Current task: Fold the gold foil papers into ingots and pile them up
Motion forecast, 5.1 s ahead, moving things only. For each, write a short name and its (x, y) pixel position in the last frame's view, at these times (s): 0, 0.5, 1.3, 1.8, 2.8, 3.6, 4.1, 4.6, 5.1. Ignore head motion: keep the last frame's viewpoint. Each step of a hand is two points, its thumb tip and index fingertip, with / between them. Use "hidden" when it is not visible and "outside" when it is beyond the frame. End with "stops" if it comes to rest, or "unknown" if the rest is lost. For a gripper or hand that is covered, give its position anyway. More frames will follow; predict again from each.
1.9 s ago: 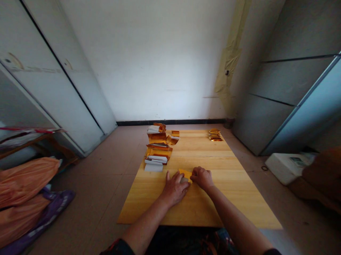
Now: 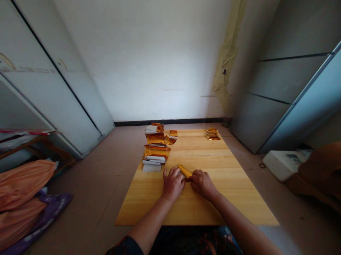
left hand: (184, 179)/(184, 179) (184, 181)/(186, 184) (183, 185)/(184, 183) (182, 181)/(184, 182) (175, 186)/(182, 185) (176, 188)/(184, 185) stops
right hand: (192, 182)/(190, 182) (191, 183)/(188, 183) (187, 187)/(184, 185) (188, 189)/(185, 184) (186, 178)/(186, 180) (188, 177)/(187, 179) (188, 176)/(188, 178) (187, 179)/(186, 178) (193, 179)/(187, 177)

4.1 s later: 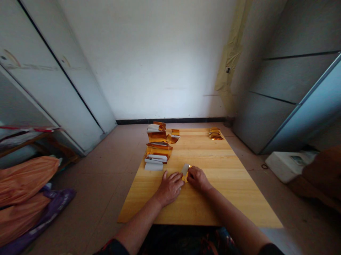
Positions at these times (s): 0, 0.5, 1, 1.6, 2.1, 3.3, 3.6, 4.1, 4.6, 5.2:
gold foil paper sheet: (185, 173) (185, 173) (186, 174) (184, 173) (184, 173) (185, 178) stops
left hand: (178, 187)/(185, 185) (180, 187)/(185, 185) (180, 187)/(184, 186) (180, 188)/(185, 184) (179, 188)/(184, 185) (181, 179)/(181, 182) (184, 183)/(183, 183) (184, 182)/(185, 184) (184, 183)/(185, 186) (184, 187)/(188, 185)
right hand: (190, 175)/(189, 177) (188, 179)/(188, 177) (194, 179)/(189, 176) (187, 179)/(183, 179) (187, 180)/(184, 178) (187, 185)/(186, 186) (194, 186)/(193, 185) (193, 186)/(193, 187) (192, 186)/(192, 186) (193, 181)/(192, 181)

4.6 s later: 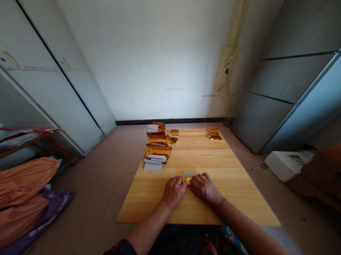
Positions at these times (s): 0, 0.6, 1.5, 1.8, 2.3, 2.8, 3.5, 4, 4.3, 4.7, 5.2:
left hand: (184, 183)/(184, 186) (183, 187)/(187, 185) (183, 188)/(189, 183) (184, 189)/(189, 183) (184, 189)/(189, 183) (184, 189)/(189, 183) (185, 189)/(189, 183) (184, 188)/(190, 182) (182, 190)/(188, 187) (183, 190)/(188, 188) (185, 183)/(186, 184)
right hand: (191, 186)/(192, 186) (193, 180)/(192, 181) (193, 176)/(193, 178) (195, 178)/(193, 179) (196, 176)/(193, 178) (196, 175)/(195, 178) (194, 179)/(194, 178) (191, 180)/(186, 181) (190, 182)/(187, 181) (189, 181)/(187, 180) (191, 175)/(190, 177)

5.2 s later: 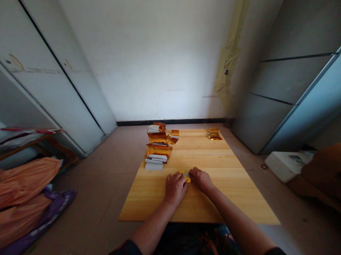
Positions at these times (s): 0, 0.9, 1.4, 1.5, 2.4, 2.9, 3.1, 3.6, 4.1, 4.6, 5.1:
left hand: (185, 183)/(186, 183) (182, 179)/(186, 184) (181, 180)/(187, 185) (181, 180)/(186, 185) (180, 183)/(186, 188) (180, 183)/(186, 188) (178, 183)/(187, 185) (179, 183)/(186, 186) (178, 184)/(186, 187) (181, 184)/(188, 184) (181, 183)/(186, 180)
right hand: (192, 174)/(191, 176) (193, 185)/(190, 182) (190, 184)/(188, 188) (191, 184)/(187, 187) (189, 182)/(188, 183) (189, 181)/(189, 182) (188, 181)/(189, 181) (191, 181)/(190, 181) (193, 181)/(191, 179) (194, 182)/(189, 183) (189, 184)/(189, 188)

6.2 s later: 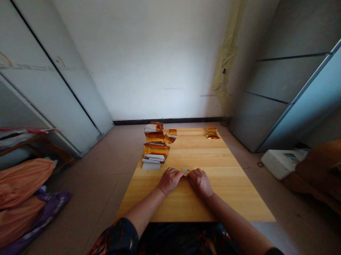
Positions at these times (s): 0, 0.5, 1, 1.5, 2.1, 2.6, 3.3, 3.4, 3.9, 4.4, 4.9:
left hand: (180, 175)/(183, 176) (177, 171)/(183, 166) (177, 171)/(182, 169) (179, 171)/(184, 170) (179, 171)/(183, 171) (178, 175)/(182, 175) (182, 176)/(188, 174) (181, 175)/(187, 174) (178, 175)/(182, 174) stops
right hand: (189, 176)/(189, 179) (192, 171)/(190, 172) (192, 170)/(191, 173) (192, 172)/(190, 173) (192, 173)/(191, 174) (193, 173)/(190, 175) (193, 173)/(191, 177) (192, 172)/(191, 174) (183, 175)/(189, 171) (182, 174)/(189, 169) (192, 175)/(191, 172)

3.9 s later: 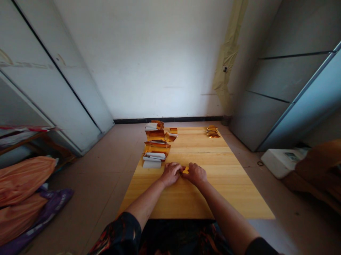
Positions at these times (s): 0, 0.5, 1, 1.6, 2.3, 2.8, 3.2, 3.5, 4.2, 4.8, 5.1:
left hand: (178, 173)/(183, 172) (177, 174)/(183, 173) (177, 174)/(183, 174) (178, 174)/(185, 174) (178, 177)/(182, 178) (180, 178)/(181, 180) (186, 171)/(187, 173) (186, 171)/(187, 172) stops
right hand: (183, 173)/(190, 170) (182, 172)/(190, 167) (192, 173)/(192, 171) (194, 166)/(192, 166) (186, 172)/(186, 169) (184, 170)/(186, 168) (190, 166)/(188, 166) (192, 168)/(192, 167) (198, 171)/(196, 171) stops

